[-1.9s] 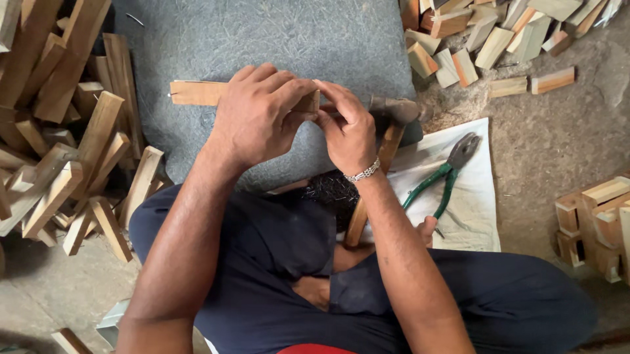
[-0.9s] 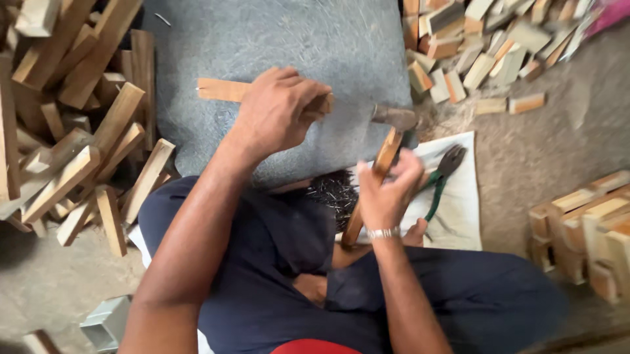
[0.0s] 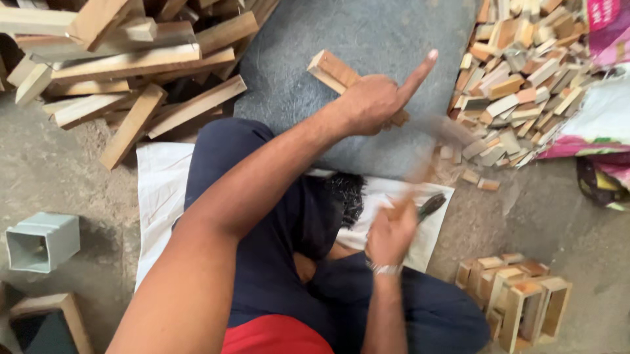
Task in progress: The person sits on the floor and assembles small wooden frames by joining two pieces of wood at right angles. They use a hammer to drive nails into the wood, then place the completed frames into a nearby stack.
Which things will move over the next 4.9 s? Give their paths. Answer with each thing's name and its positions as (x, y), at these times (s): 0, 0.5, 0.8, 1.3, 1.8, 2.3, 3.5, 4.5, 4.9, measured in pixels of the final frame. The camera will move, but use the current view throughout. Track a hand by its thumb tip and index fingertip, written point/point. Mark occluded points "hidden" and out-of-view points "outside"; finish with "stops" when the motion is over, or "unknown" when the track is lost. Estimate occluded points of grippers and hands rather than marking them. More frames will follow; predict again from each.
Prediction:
rectangular wooden frame: (356, 89) (365, 99) (369, 86) (399, 101) (372, 97) (374, 94) (383, 99) (371, 96) (443, 186)
hammer with wooden handle: (418, 179) (413, 201) (396, 199) (386, 194) (386, 186) (389, 166) (458, 184) (403, 190) (403, 231)
left hand: (388, 116)/(427, 51) (413, 107)/(432, 57) (367, 64)/(336, 28) (386, 107)/(407, 52) (387, 120)/(398, 108) (385, 125)/(395, 104) (417, 109)/(433, 81) (402, 129)/(404, 121) (422, 157)/(423, 136)
right hand: (393, 195)/(407, 189) (376, 215)/(383, 211) (370, 209)/(373, 207) (360, 195)/(359, 197) (362, 193)/(364, 195) (363, 182)/(373, 180) (423, 219)/(427, 218) (386, 193)/(381, 195) (388, 226)/(431, 227)

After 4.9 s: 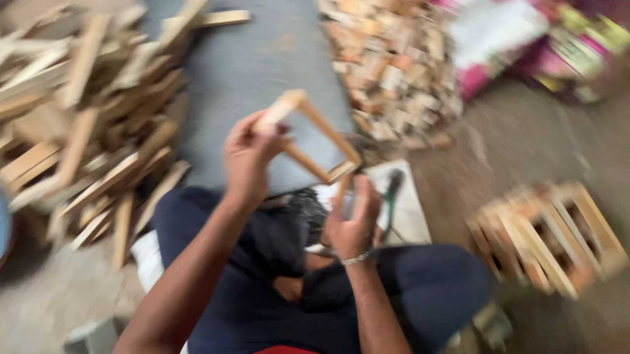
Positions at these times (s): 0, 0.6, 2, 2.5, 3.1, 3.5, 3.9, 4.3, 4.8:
rectangular wooden frame: (310, 136) (628, 240) hidden hidden (544, 192) stops
hammer with wooden handle: (341, 195) (341, 195) (349, 169) (352, 175) (358, 181) stops
long pale yellow wooden strip: hidden hidden outside (222, 66) (278, 103) (285, 102) (280, 98) (275, 109) (257, 105)
short orange wooden block: hidden hidden hidden hidden hidden hidden (349, 102) (323, 139) (316, 129)
left hand: (270, 125)/(269, 111) (439, 215)/(440, 195) outside (204, 60)/(245, 57) (280, 117)/(273, 102) (295, 111)/(281, 97) (289, 108)/(283, 80) (294, 106)/(284, 106) (280, 93)/(272, 77)
right hand: (328, 199)/(359, 177) (549, 261)/(556, 262) (337, 194)/(367, 173) (344, 194)/(365, 171) (381, 135)/(393, 127) (386, 48)/(375, 34) (344, 109)/(356, 92) (321, 144)/(331, 129) (318, 129)/(319, 114)

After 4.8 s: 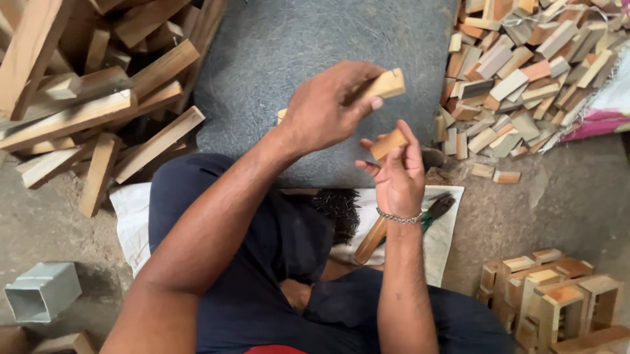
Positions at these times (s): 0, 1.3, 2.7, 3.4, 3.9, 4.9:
hammer with wooden handle: (384, 222) (384, 222) (384, 222) (384, 222) (397, 196) (414, 192)
long pale yellow wooden strip: (342, 99) (324, 112) (318, 112) (322, 111) (325, 112) (337, 110)
short orange wooden block: (389, 145) (364, 137) (359, 136) (362, 133) hidden hidden
left hand: (380, 101)/(379, 71) (365, 142)/(375, 123) (361, 145)/(370, 124) (361, 144)/(372, 120) (361, 142)/(371, 123) (374, 135)/(369, 127)
right hand: (395, 151)/(397, 124) (365, 143)/(374, 120) (359, 143)/(368, 120) (359, 141)/(370, 117) (385, 193)/(421, 189) (393, 223)/(422, 201)

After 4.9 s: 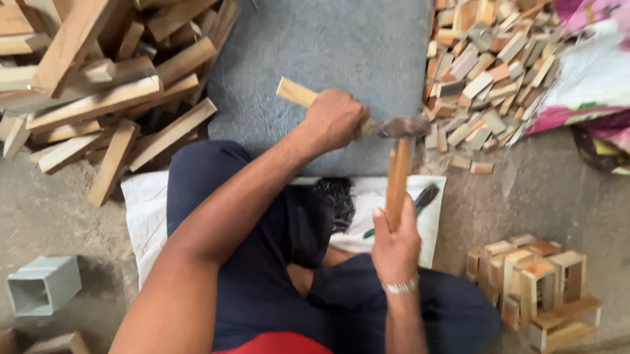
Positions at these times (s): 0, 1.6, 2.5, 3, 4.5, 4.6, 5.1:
hammer with wooden handle: (397, 182) (399, 182) (383, 183) stops
long pale yellow wooden strip: (327, 108) (327, 104) (363, 114) (361, 128) (332, 102) stops
left hand: (360, 133)/(355, 125) (357, 130)/(371, 68) (357, 82)/(338, 58) (358, 135)/(359, 94) (348, 121)/(367, 110) (355, 124)/(371, 108) (362, 131)/(376, 114)
right hand: (378, 210)/(403, 191) (393, 208)/(420, 195) (370, 183)/(409, 163) (393, 150)/(398, 134) (368, 130)/(379, 111) stops

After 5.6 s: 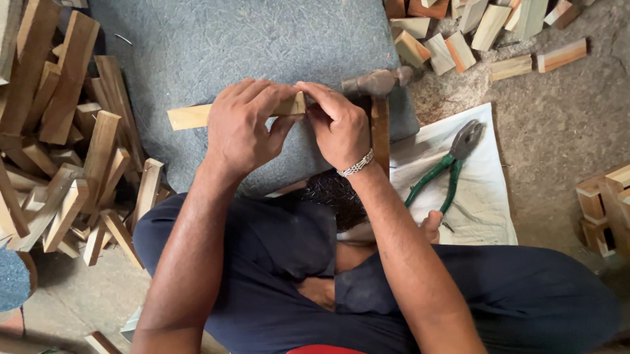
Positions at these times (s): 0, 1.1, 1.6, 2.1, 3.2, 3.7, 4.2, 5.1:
hammer with wooden handle: (380, 136) (496, 168) (392, 139) (369, 170) (393, 175) (376, 168) (379, 169) (303, 205)
long pale yellow wooden strip: (236, 111) (274, 69) (273, 66) (276, 70) (316, 61) (308, 61) (308, 61) (307, 51)
short orange wooden block: hidden hidden (229, 82) (232, 84) (360, 43) (357, 34) (357, 34) (354, 25)
short light brown wooden block: (305, 105) hidden (295, 99) (304, 100) (246, 87) (240, 95) (240, 95) (234, 85)
long rough tan wooden strip: hidden hidden hidden hidden hidden hidden (139, 178) (136, 161)
left hand: (297, 117)/(291, 93) (303, 101)/(240, 22) (293, 96)/(220, 19) (300, 98)/(261, 29) (231, 105)/(228, 101) (182, 156)/(171, 152) (147, 178)/(142, 168) (80, 147)/(85, 107)
right hand: (311, 109)/(302, 82) (390, 241)/(400, 212) (359, 191)/(383, 172) (357, 202)/(373, 189) (377, 178)/(386, 172) (367, 175)/(375, 169) (364, 173)/(376, 166) (331, 72)/(326, 11)

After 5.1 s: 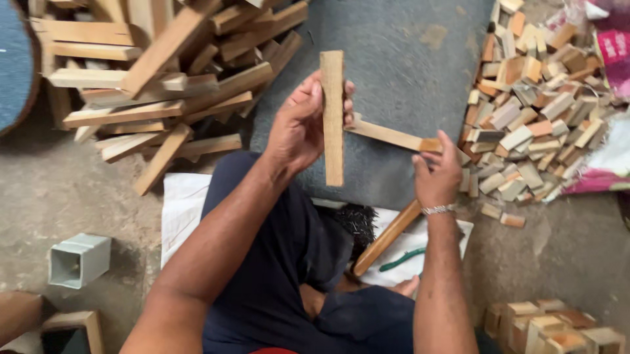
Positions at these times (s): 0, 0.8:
long pale yellow wooden strip: (394, 137) (379, 117)
short light brown wooden block: (355, 120) (358, 73)
long rough tan wooden strip: (333, 118) (319, 82)
left hand: (320, 83)/(342, 69) (299, 57)/(309, 36)
right hand: (416, 158)/(442, 131) (400, 150)/(420, 126)

